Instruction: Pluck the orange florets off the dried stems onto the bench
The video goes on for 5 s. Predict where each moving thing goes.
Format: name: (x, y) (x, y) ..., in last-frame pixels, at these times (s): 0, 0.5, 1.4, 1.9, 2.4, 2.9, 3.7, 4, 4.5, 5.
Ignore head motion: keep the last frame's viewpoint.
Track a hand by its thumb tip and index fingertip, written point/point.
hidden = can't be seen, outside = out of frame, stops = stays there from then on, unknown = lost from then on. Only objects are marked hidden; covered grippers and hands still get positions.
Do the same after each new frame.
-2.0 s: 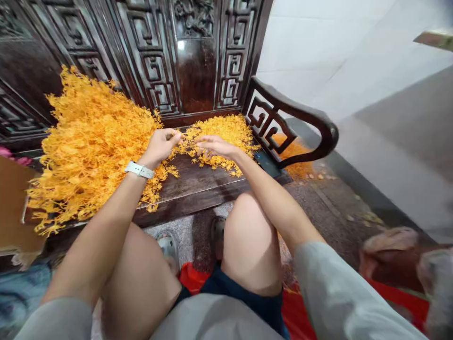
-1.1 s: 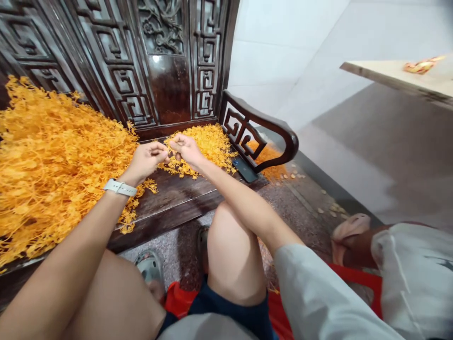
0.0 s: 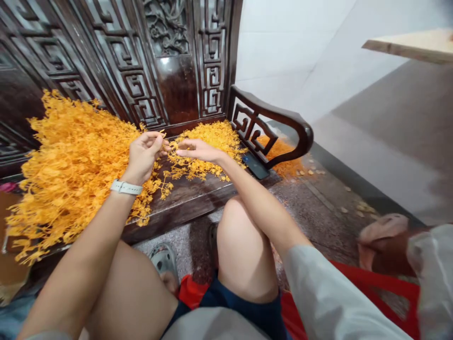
orange floret stem: (167, 161) (168, 158) (174, 152) (171, 161) (150, 155) (152, 157) (161, 155) (162, 154) (172, 168) (160, 171)
left hand: (165, 137)/(161, 136) (166, 133)/(159, 131) (177, 145)/(172, 147) (175, 136)/(168, 154) (129, 122)/(125, 143) (134, 136)/(138, 147) (153, 129)/(161, 143) (162, 133)/(163, 141) (167, 137)/(166, 144) (157, 141)/(155, 144)
right hand: (175, 153)/(175, 151) (171, 144)/(177, 146) (171, 147)/(176, 139) (171, 146)/(178, 149) (204, 129)/(207, 133) (194, 123)/(191, 128) (169, 156)/(171, 152) (164, 156)/(176, 158) (170, 144)/(175, 147) (203, 176)/(204, 173)

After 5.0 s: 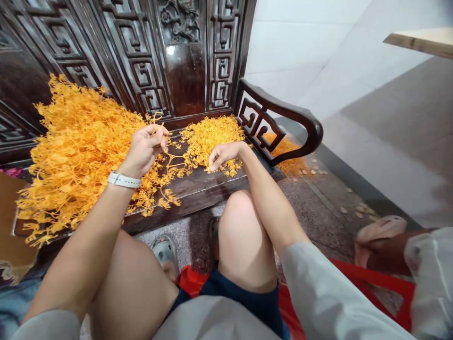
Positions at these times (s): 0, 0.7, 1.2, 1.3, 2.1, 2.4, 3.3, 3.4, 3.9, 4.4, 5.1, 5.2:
orange floret stem: (170, 162) (169, 156) (189, 152) (190, 149) (185, 159) (185, 160) (183, 163) (184, 157) (184, 164) (176, 158) (180, 156) (180, 157)
left hand: (168, 132)/(167, 135) (150, 114)/(152, 122) (173, 129)/(168, 130) (186, 143)/(172, 130) (192, 146)/(184, 149) (192, 148)/(182, 152) (189, 136)/(185, 142) (183, 133)/(180, 139) (185, 137)/(182, 143) (175, 132)/(172, 136) (179, 131)/(176, 134) (181, 132)/(178, 135)
right hand: (211, 170)/(212, 167) (188, 153)/(182, 148) (190, 139)/(191, 137) (192, 134)/(193, 134) (186, 132)/(188, 136) (177, 133)/(185, 140) unknown

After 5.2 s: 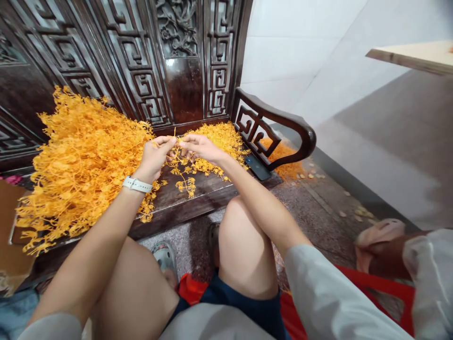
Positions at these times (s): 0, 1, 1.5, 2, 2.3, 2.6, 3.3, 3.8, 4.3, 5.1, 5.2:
orange floret stem: (178, 162) (168, 160) (179, 153) (179, 149) (177, 147) (154, 148) (164, 147) (162, 144) (161, 142) (159, 150) (161, 147)
left hand: (179, 139)/(176, 141) (144, 127)/(146, 135) (159, 124)/(160, 129) (183, 141)/(177, 144) (178, 136)/(175, 139) (147, 132)/(145, 136) (167, 132)/(165, 139) (171, 127)/(172, 137) (170, 126)/(172, 139) (139, 125)/(140, 137) (138, 123)/(140, 134)
right hand: (177, 142)/(180, 145) (195, 153)/(193, 158) (176, 140)/(178, 144) (174, 149)/(185, 146) (174, 156)/(187, 151) (208, 185)/(202, 178) (171, 155)/(178, 147) (167, 155)/(175, 155) (171, 148)/(179, 152) (195, 122)/(190, 131) (192, 130)/(190, 137)

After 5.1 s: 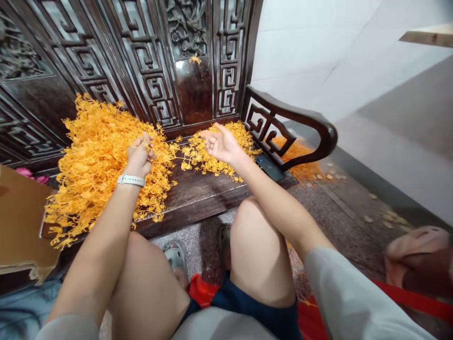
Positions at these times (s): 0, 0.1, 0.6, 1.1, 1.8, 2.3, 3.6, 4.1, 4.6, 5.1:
orange floret stem: (170, 151) (172, 148) (185, 129) (211, 128) (196, 131) (191, 153) (185, 138) (190, 148) (188, 146) (173, 146)
left hand: (150, 127)/(151, 139) (149, 125)/(152, 136) (165, 130)/(165, 135) (182, 132)/(194, 134) (169, 132)/(171, 137) (194, 143)/(190, 150) (185, 139)/(182, 142) (203, 153)/(195, 151) (195, 139)/(195, 150) (181, 134)/(176, 140)
right hand: (205, 122)/(200, 132) (202, 131)/(200, 137) (200, 126)/(203, 125) (209, 114)/(209, 129) (200, 123)/(199, 131) (205, 129)/(208, 127) (195, 136)/(189, 144) (191, 144)/(196, 146) (191, 153)/(196, 151) (182, 186)/(186, 184)

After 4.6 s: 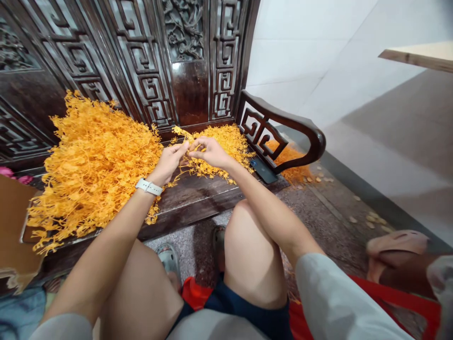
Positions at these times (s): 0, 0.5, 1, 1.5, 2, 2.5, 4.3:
orange floret stem: (184, 147) (169, 147) (163, 155) (179, 156) (178, 160) (164, 158) (184, 178)
left hand: (191, 141)/(190, 152) (177, 136)/(172, 141) (152, 132)/(151, 137) (185, 140)/(183, 151) (180, 139)/(177, 145) (157, 132)/(157, 139) unknown
right hand: (187, 155)/(192, 153) (177, 188)/(181, 186) (195, 140)/(196, 139) (179, 135)/(186, 138) (175, 146)/(183, 149) (183, 128)/(177, 135) (178, 153)/(188, 150)

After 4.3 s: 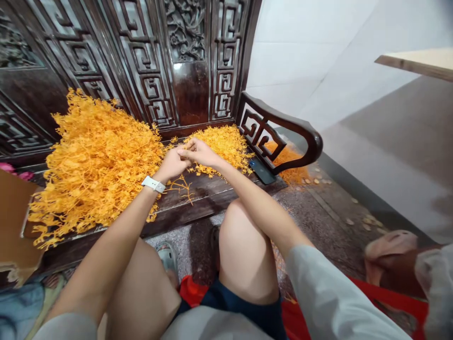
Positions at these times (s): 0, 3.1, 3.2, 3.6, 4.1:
right hand: (178, 153)/(187, 150) (245, 236)/(244, 239) (244, 235)/(241, 238) (229, 178)/(227, 177) (151, 151)/(153, 150)

